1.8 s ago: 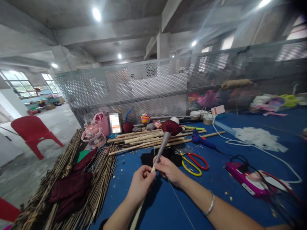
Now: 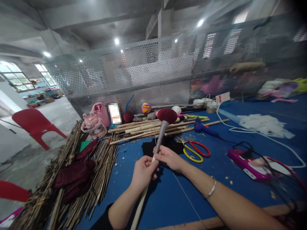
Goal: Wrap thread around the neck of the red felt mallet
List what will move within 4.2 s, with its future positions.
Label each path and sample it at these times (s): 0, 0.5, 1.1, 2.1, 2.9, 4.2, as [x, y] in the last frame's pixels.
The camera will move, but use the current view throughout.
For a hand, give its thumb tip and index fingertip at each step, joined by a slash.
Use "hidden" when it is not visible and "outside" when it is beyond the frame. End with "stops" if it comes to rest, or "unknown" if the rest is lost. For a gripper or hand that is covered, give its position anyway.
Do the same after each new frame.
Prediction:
red felt mallet with wooden handle: [154, 158] [154, 158] [153, 158] [144, 160] [145, 159] [149, 155]
thin grey thread: [181, 188] [181, 186] [181, 187] [171, 156] [167, 179] [166, 185]
left hand: [159, 159]/[156, 164] [159, 160]/[155, 161] [155, 156]/[155, 158] [147, 152]/[146, 156] [149, 152]/[147, 157] [152, 157]/[150, 158]
right hand: [154, 155]/[155, 153] [153, 155]/[155, 154] [154, 158]/[154, 154] [192, 168]/[197, 172] outside [157, 156]/[157, 141]

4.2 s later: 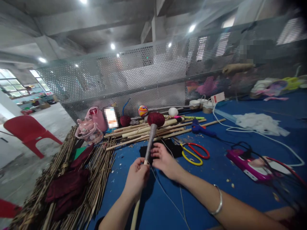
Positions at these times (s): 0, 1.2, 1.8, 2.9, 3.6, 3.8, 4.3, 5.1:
thin grey thread: [166, 193] [177, 196] [180, 198] stops
left hand: [150, 163]/[148, 164] [150, 161]/[151, 170] [156, 164]/[152, 169] [155, 164]/[150, 169] [152, 162]/[152, 167] stops
right hand: [155, 161]/[154, 145] [149, 159]/[150, 161] [150, 159]/[151, 161] [148, 158]/[150, 161] [149, 158]/[147, 160] [149, 159]/[148, 161] [148, 158]/[147, 160] [150, 158]/[147, 158]

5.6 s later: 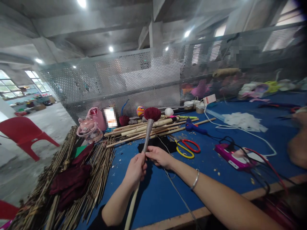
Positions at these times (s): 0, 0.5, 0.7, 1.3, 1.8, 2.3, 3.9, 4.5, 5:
thin grey thread: [173, 185] [163, 182] [160, 183] [170, 183] [169, 185] [171, 182] [172, 184] [173, 185] [173, 187]
left hand: [145, 151]/[146, 160] [143, 150]/[143, 160] [144, 152]/[145, 163] [144, 153]/[143, 163] [149, 157]/[146, 160] [150, 153]/[146, 160] [149, 154]/[148, 159] [186, 184]/[182, 163] [150, 156]/[145, 154]
right hand: [145, 153]/[144, 153] [148, 146]/[148, 140] [147, 147]/[145, 146] [144, 155]/[147, 156] [145, 154]/[144, 154] [146, 152]/[145, 154] [146, 150]/[146, 153] unknown

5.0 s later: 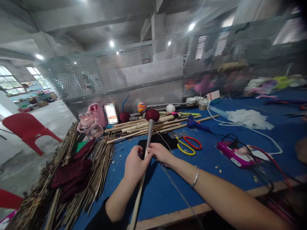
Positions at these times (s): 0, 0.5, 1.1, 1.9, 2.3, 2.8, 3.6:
red felt mallet with wooden handle: [146, 156] [149, 153] [145, 154] [146, 151] [148, 150] [147, 150] [148, 153]
left hand: [150, 153]/[145, 150] [151, 150]/[153, 155] [149, 152]/[148, 149] [149, 148]/[148, 153] [148, 148]/[151, 155] [149, 149]/[150, 154] [152, 152]/[149, 151]
right hand: [146, 149]/[147, 152] [150, 144]/[150, 146] [147, 147]/[146, 149] [146, 148]/[146, 148] [148, 148]/[147, 148] stops

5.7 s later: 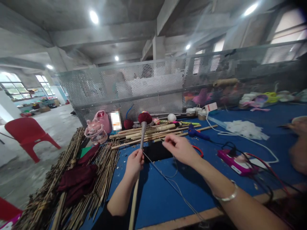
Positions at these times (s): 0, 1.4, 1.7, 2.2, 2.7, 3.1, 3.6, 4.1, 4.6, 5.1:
red felt mallet with wooden handle: [140, 158] [138, 160] [139, 161] [139, 161] [140, 160] [139, 159] [142, 159] [145, 158] [147, 154] [150, 156]
thin grey thread: [171, 178] [179, 197] [186, 208] [191, 204] [190, 183] [182, 162] [169, 170] [171, 185] [171, 183] [171, 183]
left hand: [144, 148]/[144, 152] [143, 149]/[143, 152] [144, 149]/[144, 152] [144, 150]/[144, 152] [145, 150]/[145, 153] [145, 149]/[144, 153] [147, 151]/[147, 155] [148, 153]/[150, 159] [150, 152]/[147, 156] [155, 155]/[150, 155]
right hand: [170, 145]/[169, 147] [202, 196]/[197, 179] [197, 214]/[201, 221] outside unknown

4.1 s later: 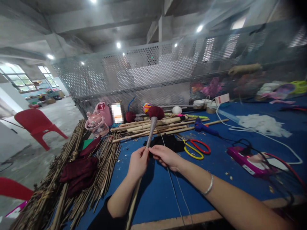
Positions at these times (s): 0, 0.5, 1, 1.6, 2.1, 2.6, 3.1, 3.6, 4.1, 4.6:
red felt mallet with wooden handle: [146, 153] [148, 150] [151, 151] [153, 151] [149, 151] [150, 152] [149, 149] [152, 148] [151, 148] [153, 149]
thin grey thread: [174, 184] [174, 181] [174, 181] [168, 161] [172, 195] [174, 180] [175, 181] [176, 180] [174, 178] [173, 175]
left hand: [150, 148]/[151, 155] [152, 148]/[149, 151] [157, 151]/[152, 151] [147, 148]/[150, 149] [142, 148]/[143, 147] [154, 151]/[153, 151] [154, 149]/[151, 149] [155, 149]/[153, 149] [155, 148]/[152, 151] [158, 150]/[154, 152]

